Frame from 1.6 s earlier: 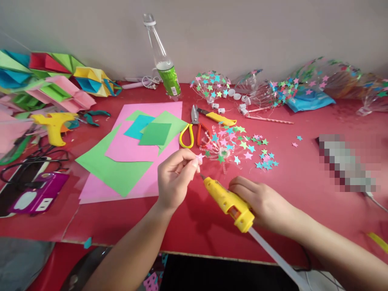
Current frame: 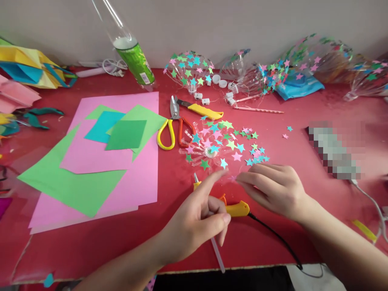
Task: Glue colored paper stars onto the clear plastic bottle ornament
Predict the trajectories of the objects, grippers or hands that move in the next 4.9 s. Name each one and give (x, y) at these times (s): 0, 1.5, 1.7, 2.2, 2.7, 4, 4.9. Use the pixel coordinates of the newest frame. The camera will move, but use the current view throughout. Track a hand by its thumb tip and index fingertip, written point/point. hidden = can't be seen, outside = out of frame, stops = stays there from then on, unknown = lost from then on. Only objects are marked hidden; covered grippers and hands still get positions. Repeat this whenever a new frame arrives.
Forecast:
pink paper star: (233, 179) (226, 176) (227, 175) (227, 175) hidden (241, 151) (241, 151)
left hand: (230, 215)/(221, 171) (226, 212)/(225, 175) (226, 212)/(226, 177) (228, 212)/(229, 178) (227, 211)/(225, 173) (201, 187)/(203, 178) (162, 152)/(175, 170)
right hand: (244, 181)/(242, 183) (236, 177)/(232, 175) (233, 178)/(230, 175) (233, 179)/(230, 178) (232, 179)/(231, 180) (269, 141)/(271, 151) (258, 146)/(257, 146)

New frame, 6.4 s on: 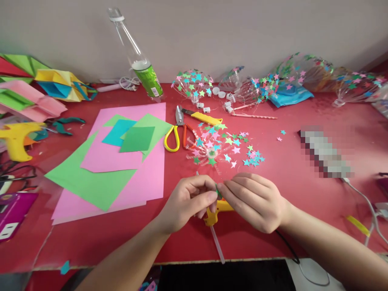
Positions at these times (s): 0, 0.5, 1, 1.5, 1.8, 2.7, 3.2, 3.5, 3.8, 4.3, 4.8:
yellow hot glue gun with black cord: (213, 209) (209, 204) (209, 211) (237, 189) (236, 189) (236, 188) (222, 209) (211, 203) (218, 202) stops
green paper star: (219, 192) (190, 164) (179, 155) (194, 163) (196, 163) (195, 163) (178, 157) (206, 176) (216, 185) (221, 187) (222, 179)
left hand: (217, 191)/(218, 197) (185, 167)/(186, 173) (176, 159)/(177, 166) (191, 167)/(192, 174) (190, 166)/(192, 175) (190, 166)/(192, 175) (175, 163)/(177, 170) (202, 178)/(201, 186) (214, 184)/(212, 192) (217, 184)/(214, 191) (215, 186)/(221, 173)
right hand: (232, 200)/(220, 193) (220, 209)/(224, 205) (230, 214)/(217, 199) (229, 198)/(231, 193) (228, 195)/(236, 197) (228, 194)/(239, 199) (226, 208)/(218, 201) (221, 205)/(218, 193) (229, 190)/(225, 189) (233, 190)/(228, 190) (230, 182)/(229, 185)

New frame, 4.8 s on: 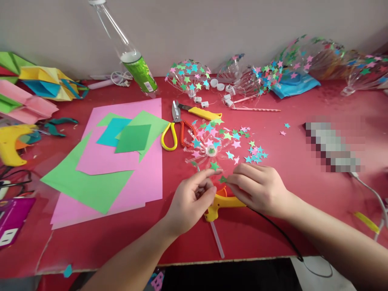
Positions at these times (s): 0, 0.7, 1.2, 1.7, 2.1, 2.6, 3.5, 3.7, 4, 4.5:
green paper star: (223, 179) (231, 177) (234, 175) (236, 173) (230, 182) (229, 183) (231, 182) (229, 185) (229, 186) (227, 182)
left hand: (216, 187)/(222, 172) (216, 188)/(223, 172) (222, 192)/(225, 167) (222, 191)/(227, 170) (214, 189)/(220, 176) (220, 188)/(223, 169) (220, 187)/(224, 172) (217, 184)/(223, 169) (218, 181)/(227, 173) (219, 184)/(228, 179)
right hand: (231, 183)/(231, 185) (240, 178)/(236, 182) (243, 175)/(240, 178) (244, 173)/(241, 176) (238, 184)/(234, 187) (237, 185)/(234, 188) (238, 184)/(236, 186) (236, 185)/(234, 189) (236, 186)/(233, 190) (234, 183)/(232, 187)

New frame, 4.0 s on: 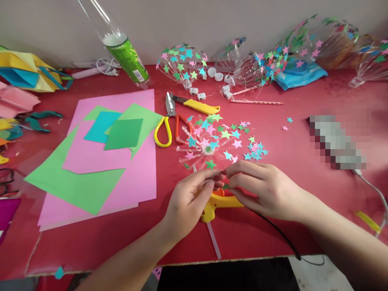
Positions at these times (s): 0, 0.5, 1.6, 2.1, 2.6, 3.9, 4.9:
clear plastic bottle ornament with stars: (209, 144) (208, 144) (207, 144) (208, 143) (208, 144) (209, 144) (207, 135)
green paper star: (226, 187) (224, 183) (222, 177) (221, 176) hidden hidden (208, 162)
left hand: (214, 181)/(224, 173) (216, 185)/(225, 180) (217, 185)/(224, 176) (218, 184)/(224, 174) (210, 182)/(215, 169) (173, 142)/(176, 131) (165, 142)/(166, 136)
right hand: (234, 188)/(230, 191) (232, 184)/(230, 188) (229, 178)/(226, 178) (229, 178)/(226, 181) (241, 174)/(231, 172) (243, 151)/(239, 134) (253, 133)/(252, 129)

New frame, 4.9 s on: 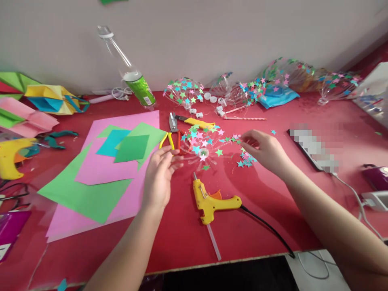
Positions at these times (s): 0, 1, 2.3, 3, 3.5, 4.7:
yellow hot glue gun with black cord: (208, 204) (208, 204) (208, 204) (225, 196) (227, 189) (228, 189)
blue paper star: hidden (227, 175) (176, 163) (185, 161) (191, 166) (191, 166)
left hand: (172, 153)/(172, 148) (206, 189)/(214, 190) (178, 165)/(180, 169) (184, 164)/(187, 168) (191, 170)/(194, 173) (191, 170)/(193, 176)
right hand: (242, 143)/(241, 140) (238, 182)/(231, 183) (226, 206)/(222, 200) (220, 200)/(218, 192) (219, 195)/(227, 194) (221, 194)/(233, 197)

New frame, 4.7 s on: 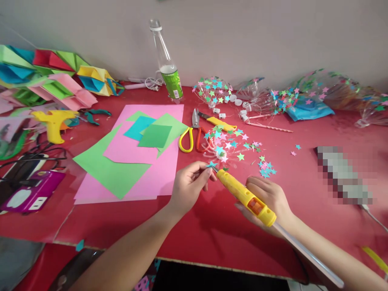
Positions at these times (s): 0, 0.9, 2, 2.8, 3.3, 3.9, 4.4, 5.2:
yellow hot glue gun with black cord: (246, 196) (223, 199) (228, 204) stops
blue paper star: (212, 165) (208, 166) (230, 190) (244, 174) (243, 180) (242, 174) (241, 175) (231, 171)
left hand: (211, 169)/(212, 176) (207, 168)/(207, 175) (229, 193)/(228, 201) (240, 187)/(232, 162) (235, 183)/(231, 164) (227, 173)/(231, 156) (225, 182)/(227, 162) (228, 176)/(232, 172)
right hand: (238, 200)/(250, 206) (236, 203)/(229, 196) (240, 195)/(236, 194) (253, 174)/(253, 178) (251, 180)/(250, 186) (249, 172)/(246, 177) (250, 174)/(247, 179) (242, 173)/(239, 176)

